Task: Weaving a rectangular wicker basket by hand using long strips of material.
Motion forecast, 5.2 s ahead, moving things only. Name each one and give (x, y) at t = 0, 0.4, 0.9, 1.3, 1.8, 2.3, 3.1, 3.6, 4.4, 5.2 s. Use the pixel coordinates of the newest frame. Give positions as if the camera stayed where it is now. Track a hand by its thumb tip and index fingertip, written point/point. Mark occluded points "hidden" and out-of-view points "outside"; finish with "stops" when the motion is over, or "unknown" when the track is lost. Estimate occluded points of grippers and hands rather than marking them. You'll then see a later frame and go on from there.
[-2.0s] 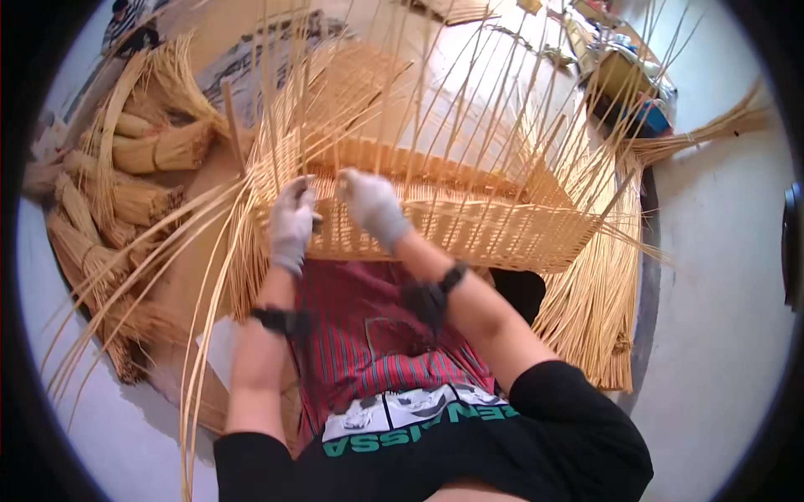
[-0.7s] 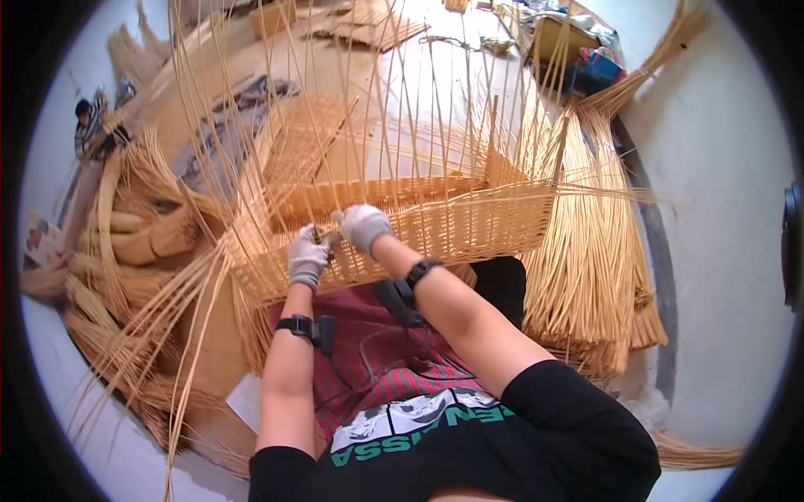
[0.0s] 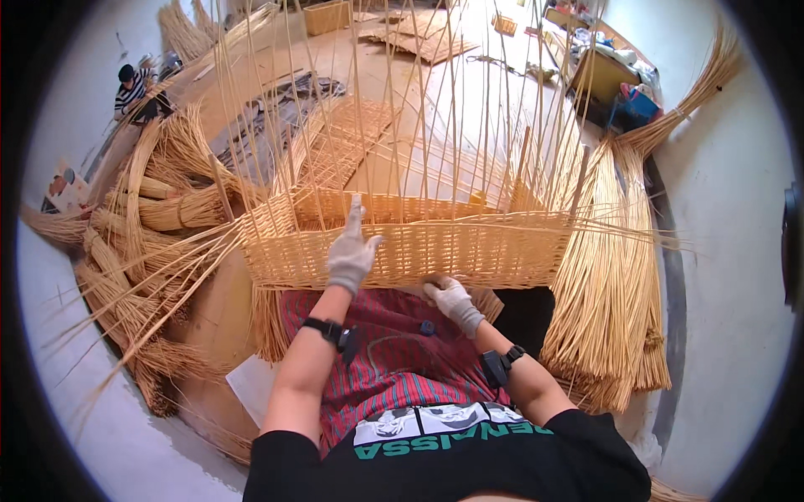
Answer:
rectangular wicker basket: (404, 241) (403, 235) (388, 233) (401, 234) (406, 231) (412, 229) (393, 240) (408, 228) (390, 230) (396, 234)
left hand: (375, 237)/(354, 198) (387, 220)/(381, 215) (416, 233)/(416, 199) (468, 231)/(483, 202) (516, 230)/(529, 202) (503, 219)/(501, 200) (261, 269)/(249, 259) (253, 272)/(242, 248) (257, 276)/(248, 255) (285, 230)/(288, 216)
right hand: (423, 285)/(422, 279) (418, 187)/(428, 163) (460, 192)/(451, 173) (506, 190)/(506, 170) (543, 187)/(546, 167) (528, 205)/(532, 203) (335, 238)/(329, 212) (266, 185)/(306, 201) (254, 186)/(252, 203) (287, 183)/(277, 159)

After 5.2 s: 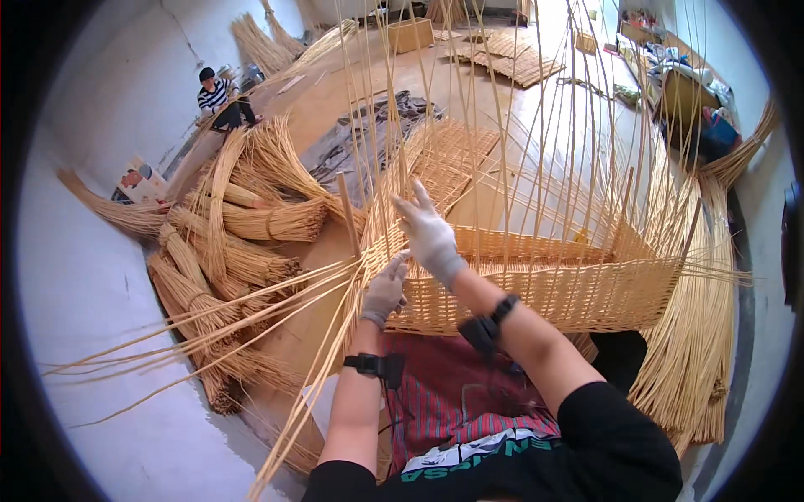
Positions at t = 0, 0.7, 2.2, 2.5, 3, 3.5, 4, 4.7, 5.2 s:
rectangular wicker basket: (521, 282) (522, 284) (536, 275) (548, 282) (559, 279) (563, 283) (535, 276) (491, 274) (495, 271)
left hand: (406, 269)/(408, 253) (411, 285)/(395, 245) (540, 287)/(554, 257) (578, 284)/(595, 258) (619, 282)/(637, 256) (651, 269)/(662, 251) (549, 327)/(554, 318) (349, 311)/(342, 298) (314, 256)/(317, 239)
right hand: (415, 222)/(406, 196) (415, 261)/(421, 262) (616, 248)/(616, 234) (623, 230)/(628, 210) (646, 223)/(670, 194) (680, 244)/(687, 225) (665, 270)/(678, 257) (331, 388)/(317, 374) (405, 318)/(409, 323)

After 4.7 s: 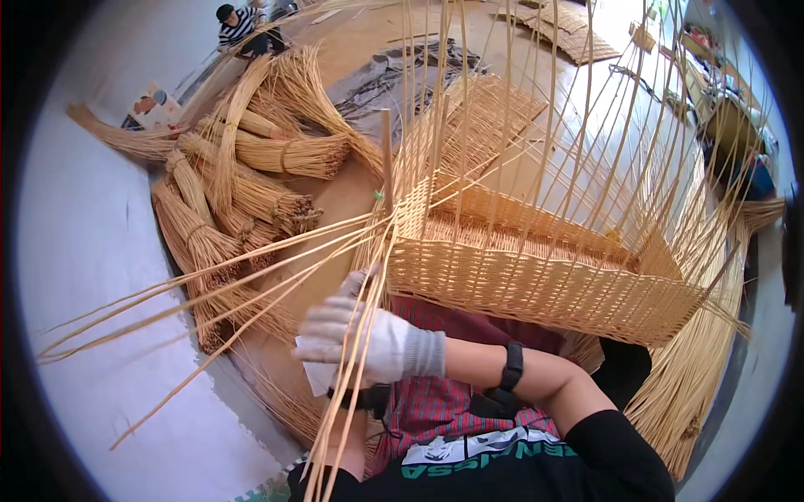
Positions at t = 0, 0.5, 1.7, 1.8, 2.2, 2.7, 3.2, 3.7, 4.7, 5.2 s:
rectangular wicker basket: (534, 264) (540, 262) (539, 262) (542, 264) (548, 267) (548, 264) (544, 263) (550, 266) (579, 268) (584, 277)
left hand: (367, 276)/(360, 259) (335, 208)/(341, 187) (411, 241)/(411, 237) (399, 246)/(394, 238) (429, 242)/(431, 206) (461, 233)/(453, 228) (490, 257)/(483, 226) (498, 263)/(518, 240) (562, 270)/(591, 247) (620, 294)/(643, 270)
right hand: (338, 370)/(323, 353) (438, 302)/(439, 307) (503, 266)/(497, 255) (493, 281)/(487, 271) (527, 267)/(512, 269) (524, 257)/(523, 249) (560, 250)/(572, 228) (571, 270)/(571, 257) (638, 254)/(651, 237) (666, 260)/(674, 242)

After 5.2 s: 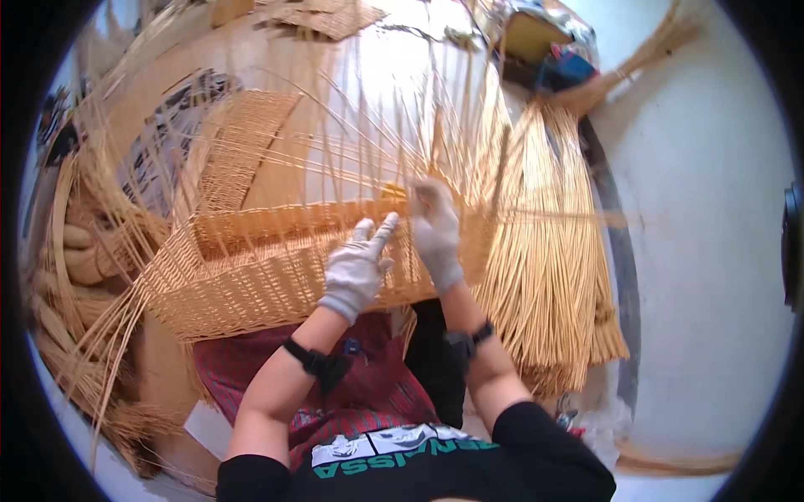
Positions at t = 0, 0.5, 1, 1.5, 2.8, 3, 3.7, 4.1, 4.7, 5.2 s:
rectangular wicker basket: (314, 261) (322, 263) (321, 262) (295, 264) (290, 269) (296, 263) (280, 278) (285, 272) (307, 265) (343, 264)
left hand: (372, 256)/(383, 220) (430, 236)/(442, 201) (417, 226)/(412, 213) (296, 290)/(296, 272) (203, 291)/(189, 267) (199, 279)/(189, 260) (206, 268)/(212, 284) (239, 271)/(224, 263) (342, 274)/(344, 233) (381, 260)/(400, 216)
right hand: (414, 193)/(413, 171) (470, 179)/(472, 152) (442, 197)/(452, 188) (460, 231)/(476, 205) (237, 249)/(232, 233) (159, 215)/(130, 186) (280, 251)/(277, 245) (304, 216)/(310, 181) (377, 204)/(370, 175) (425, 189)/(424, 169)

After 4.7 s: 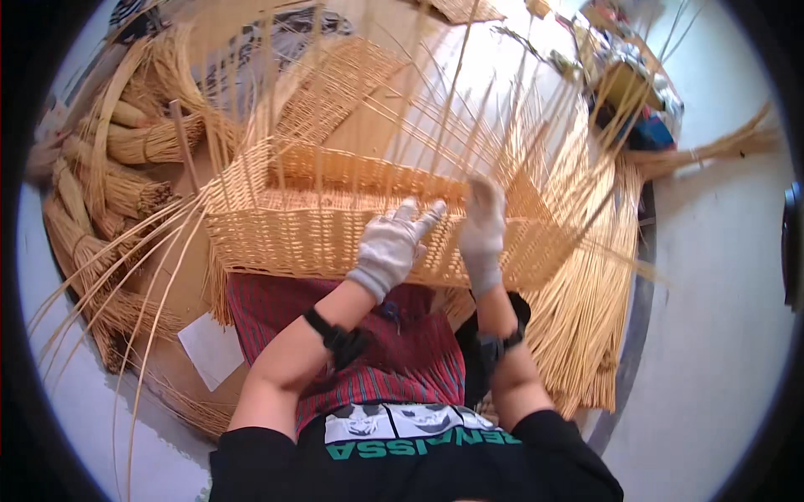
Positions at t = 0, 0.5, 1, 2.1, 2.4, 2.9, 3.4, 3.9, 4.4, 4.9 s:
rectangular wicker basket: (383, 220) (415, 230) (421, 222) (359, 213) (317, 205) (308, 204) (343, 206) (355, 211) (363, 210) (348, 216)
left hand: (412, 240)/(432, 203) (450, 241)/(483, 208) (506, 239)/(528, 211) (182, 233)/(180, 232) (167, 254)/(160, 235) (151, 233)/(150, 216) (213, 203)/(217, 212) (209, 200)/(208, 198) (261, 188)/(255, 197) (304, 225)/(319, 191)
right hand: (473, 188)/(479, 160) (513, 192)/(520, 174) (546, 190)/(565, 166) (328, 260)/(314, 259) (169, 354)/(150, 342) (295, 184)/(281, 200) (239, 168)/(235, 151) (310, 217)/(311, 204) (282, 145)/(274, 106) (383, 152)/(391, 136)

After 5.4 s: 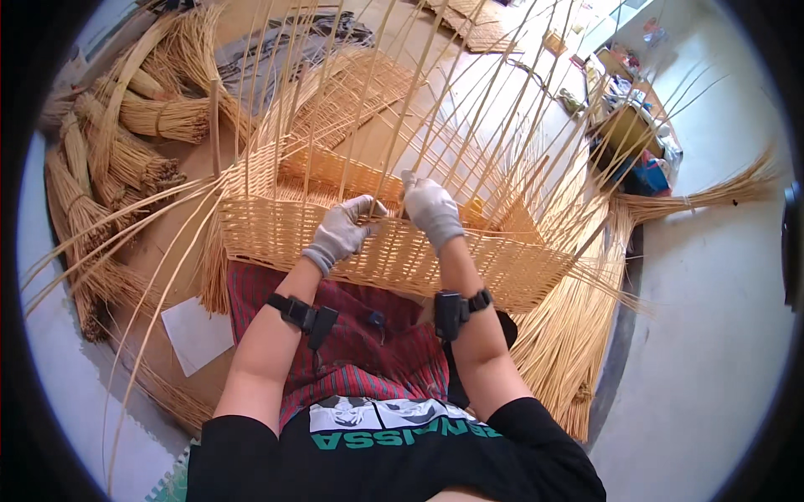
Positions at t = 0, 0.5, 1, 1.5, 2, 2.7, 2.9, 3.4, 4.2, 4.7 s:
rectangular wicker basket: (389, 232) (396, 225) (405, 229) (419, 228) (429, 241) (398, 230) (390, 230) (393, 228) (393, 233) (386, 222)
left hand: (383, 228)/(385, 213) (407, 221)/(394, 210) (406, 209)/(394, 216) (435, 251)/(458, 222) (471, 251)/(499, 227) (368, 255)/(378, 245) (222, 224)/(223, 221) (236, 225)/(219, 201) (236, 225)/(226, 205) (257, 213)/(258, 182)
right hand: (410, 181)/(412, 183) (444, 214)/(462, 188) (443, 174)/(455, 129) (483, 203)/(497, 179) (547, 232)/(563, 216) (534, 259)/(550, 247) (430, 256)/(431, 240) (251, 121)/(296, 147) (243, 131)/(260, 115) (335, 215)/(328, 211)

